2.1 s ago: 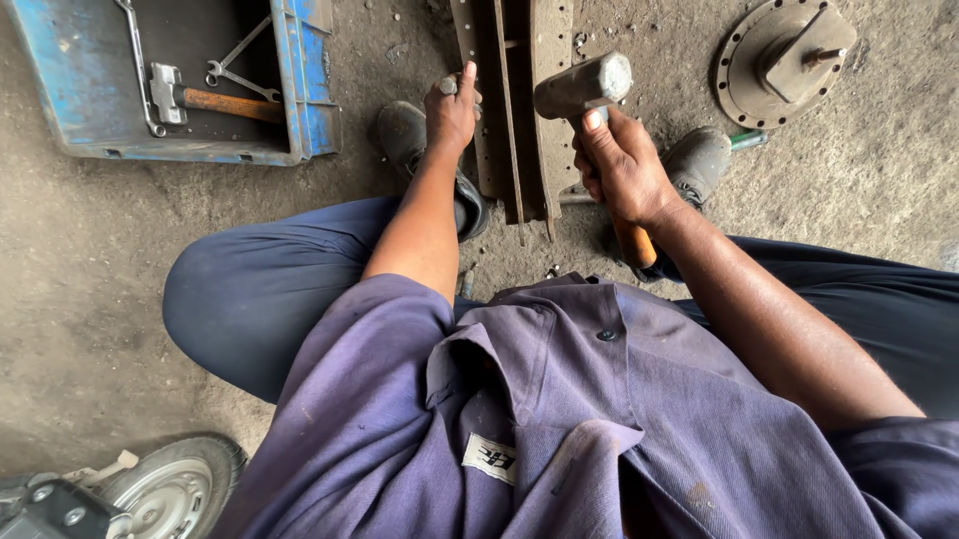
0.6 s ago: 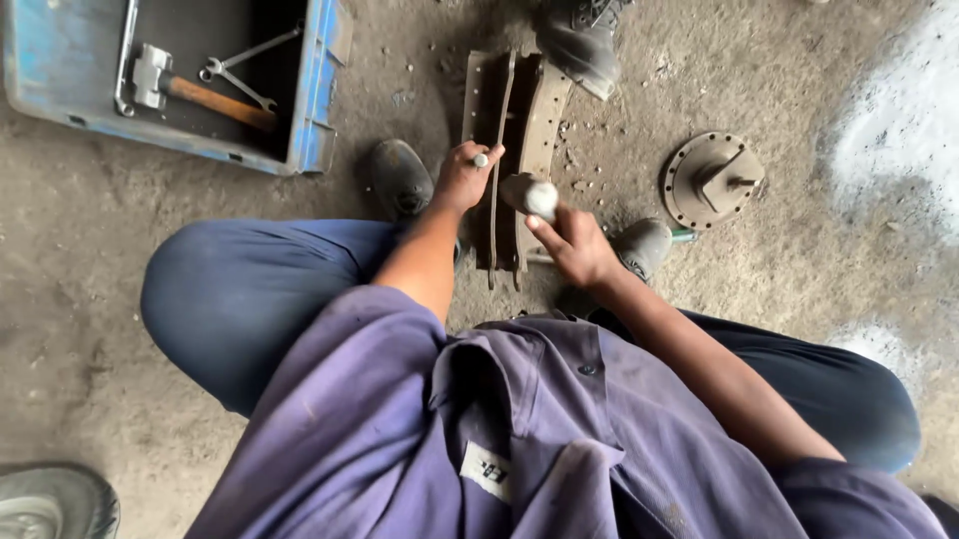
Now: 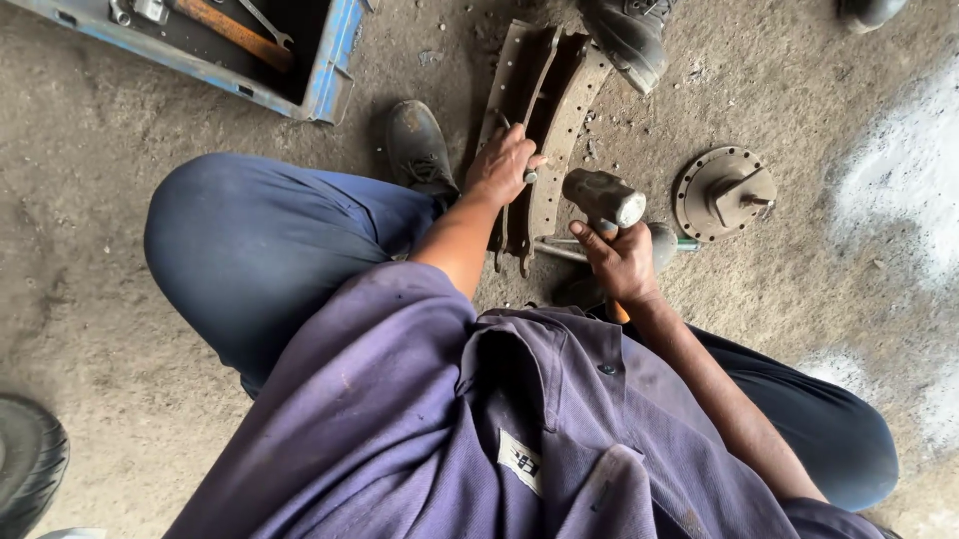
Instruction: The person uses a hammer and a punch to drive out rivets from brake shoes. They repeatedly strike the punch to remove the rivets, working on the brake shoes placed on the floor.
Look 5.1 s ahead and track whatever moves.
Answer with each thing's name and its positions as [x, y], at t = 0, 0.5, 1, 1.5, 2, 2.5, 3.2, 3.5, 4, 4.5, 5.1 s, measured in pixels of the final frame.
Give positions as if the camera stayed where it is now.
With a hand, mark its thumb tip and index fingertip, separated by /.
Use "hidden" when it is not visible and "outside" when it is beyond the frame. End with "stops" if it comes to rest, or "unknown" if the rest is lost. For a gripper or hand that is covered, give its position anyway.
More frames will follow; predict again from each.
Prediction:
sledge hammer with wooden handle: [605, 216] [602, 216] [607, 202] [626, 196] [631, 192] [621, 280] [545, 173] [586, 250] [559, 217] [597, 231] [621, 256]
steel punch: [520, 156] [518, 155] [517, 159] [519, 156] [522, 157] [518, 141] [516, 146] [513, 146] [514, 151] [546, 160] [540, 151]
curved metal brake shoe: [541, 132] [541, 132] [541, 132] [541, 132] [541, 132] [541, 132] [541, 132] [541, 132] [541, 132] [534, 139] [535, 154]
left hand: [519, 159]/[527, 157] [522, 164]/[524, 153] [539, 145]/[522, 154] [530, 164]/[527, 150] [536, 159]/[529, 153] [532, 125]/[523, 139] [537, 130]/[518, 142] [533, 127]/[517, 141] [533, 128]/[518, 141] [563, 169]/[558, 152] [557, 144]/[545, 135]
right hand: [574, 226]/[582, 211] [571, 228]/[578, 207] [570, 219]/[583, 183] [587, 214]/[601, 185] [590, 212]/[606, 182] [589, 217]/[605, 200] [548, 191]/[553, 179] [562, 214]/[571, 209] [544, 204]/[557, 180] [577, 246]/[587, 220] [601, 274]/[606, 258]

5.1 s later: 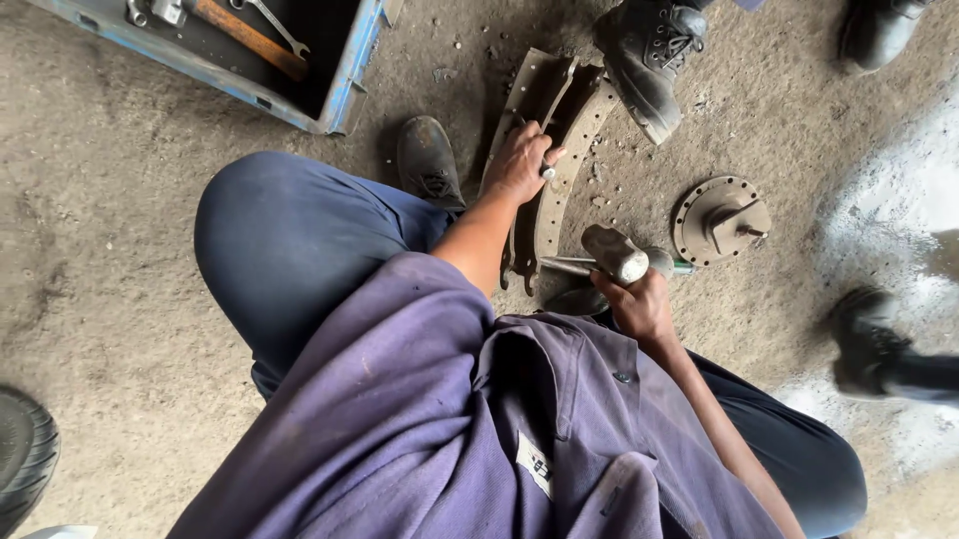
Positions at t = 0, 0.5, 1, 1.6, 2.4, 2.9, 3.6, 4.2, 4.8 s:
sledge hammer with wooden handle: [617, 260] [615, 260] [613, 258] [612, 251] [608, 287] [590, 231] [557, 195] [615, 260] [589, 253]
steel punch: [539, 159] [535, 160] [532, 160] [535, 150] [527, 155] [515, 144] [508, 144] [548, 166] [473, 131]
curved metal brake shoe: [545, 159] [545, 159] [545, 159] [545, 159] [545, 159] [545, 159] [545, 159] [524, 165] [536, 178]
left hand: [557, 152]/[545, 143] [559, 151]/[542, 144] [553, 154]/[542, 143] [551, 128]/[535, 145] [546, 131]/[530, 144] [538, 126]/[522, 138] [535, 129]/[520, 142] [576, 146]/[559, 155] [477, 105]/[491, 131]
right hand: [599, 277]/[603, 262] [598, 274]/[603, 266] [595, 273]/[598, 267] [597, 263]/[596, 251] [582, 252]/[591, 240] [579, 214]/[589, 200] [551, 208]/[562, 197] [592, 276]/[594, 245] [576, 274]/[586, 268]

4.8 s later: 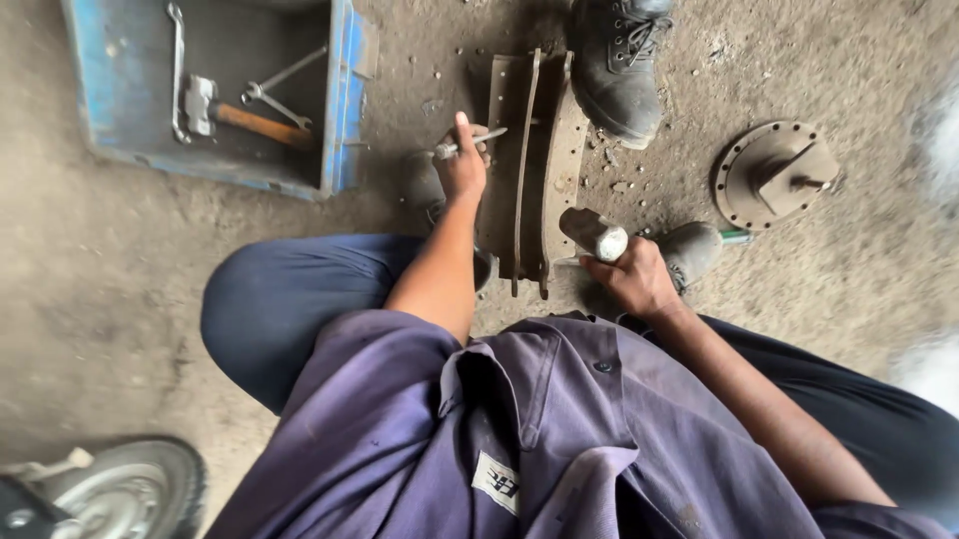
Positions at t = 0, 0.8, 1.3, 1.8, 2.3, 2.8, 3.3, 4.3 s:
sledge hammer with wooden handle: [598, 241] [597, 252] [596, 253] [596, 250] [527, 212] [542, 198] [544, 234] [598, 261]
steel punch: [469, 142] [469, 146] [468, 147] [496, 157] [492, 172] [498, 153] [496, 164] [499, 146]
left hand: [465, 117]/[487, 138] [487, 120]/[488, 131] [486, 121]/[488, 133] [512, 133]/[501, 137] [499, 133]/[496, 139] [510, 135]/[504, 148] [516, 143]/[505, 147] [515, 132]/[507, 138]
right hand: [586, 264]/[598, 256] [587, 272]/[601, 272] [586, 273]/[599, 276] [586, 267]/[593, 248] [521, 218]/[528, 196] [538, 220]/[543, 194] [550, 248]/[553, 223] [600, 284]/[598, 257]

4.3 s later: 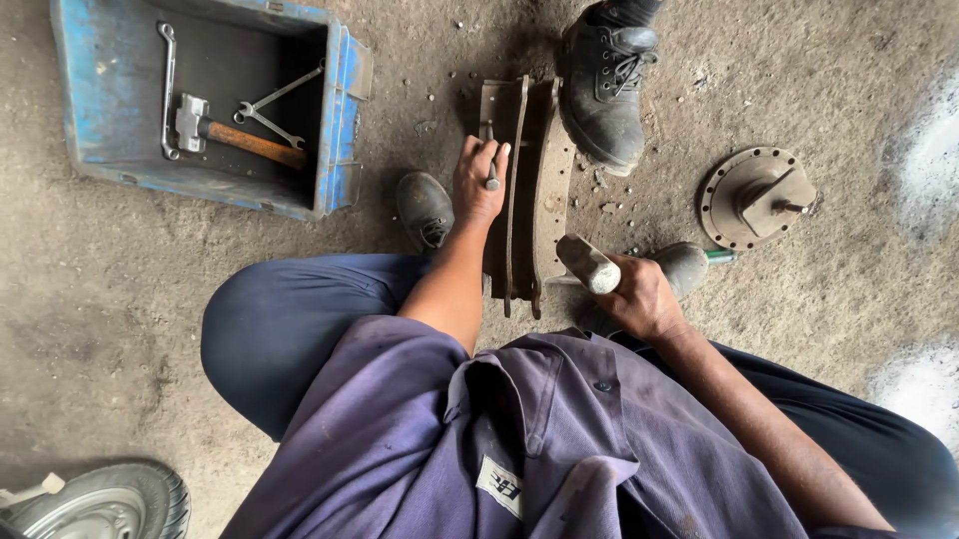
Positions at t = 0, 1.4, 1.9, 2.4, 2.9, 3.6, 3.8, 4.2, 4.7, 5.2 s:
sledge hammer with wooden handle: [592, 268] [586, 269] [585, 269] [566, 268] [521, 247] [538, 223] [557, 227] stops
left hand: [506, 147]/[499, 153] [508, 145]/[501, 152] [509, 147]/[502, 154] [509, 144]/[498, 152] [512, 147]/[501, 153] [525, 142]/[516, 144] [518, 133]/[507, 131] stops
right hand: [595, 291]/[592, 264] [584, 289]/[586, 271] [586, 292]/[584, 266] [558, 274]/[568, 248] [530, 245]/[527, 224] [532, 235]/[538, 215] [555, 237]/[562, 226] [545, 243]/[565, 221] [546, 234]/[566, 216] [545, 232]/[564, 215]

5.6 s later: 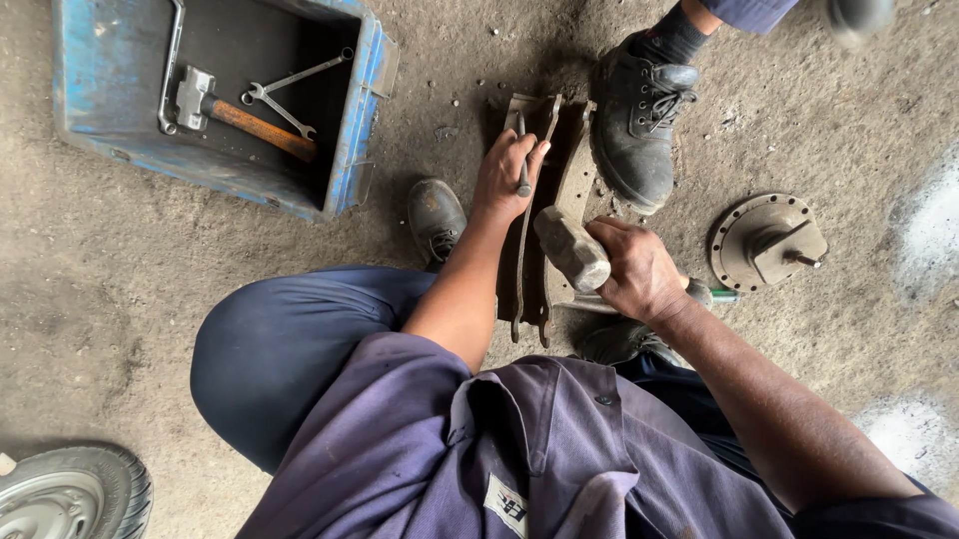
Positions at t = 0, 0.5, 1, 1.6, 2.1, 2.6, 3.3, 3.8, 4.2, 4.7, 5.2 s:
sledge hammer with wooden handle: [580, 252] [584, 252] [582, 252] [561, 267] [578, 257] stops

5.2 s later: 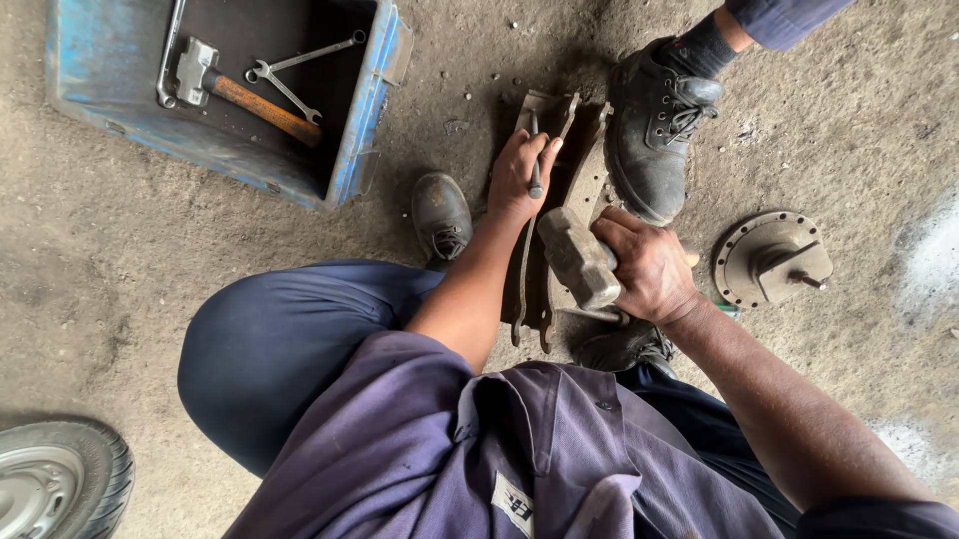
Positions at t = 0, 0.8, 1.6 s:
sledge hammer with wooden handle: [589, 259] [564, 250] [568, 231]
right hand: [578, 272]/[593, 231] [576, 257]/[577, 232] [571, 245]/[577, 227]

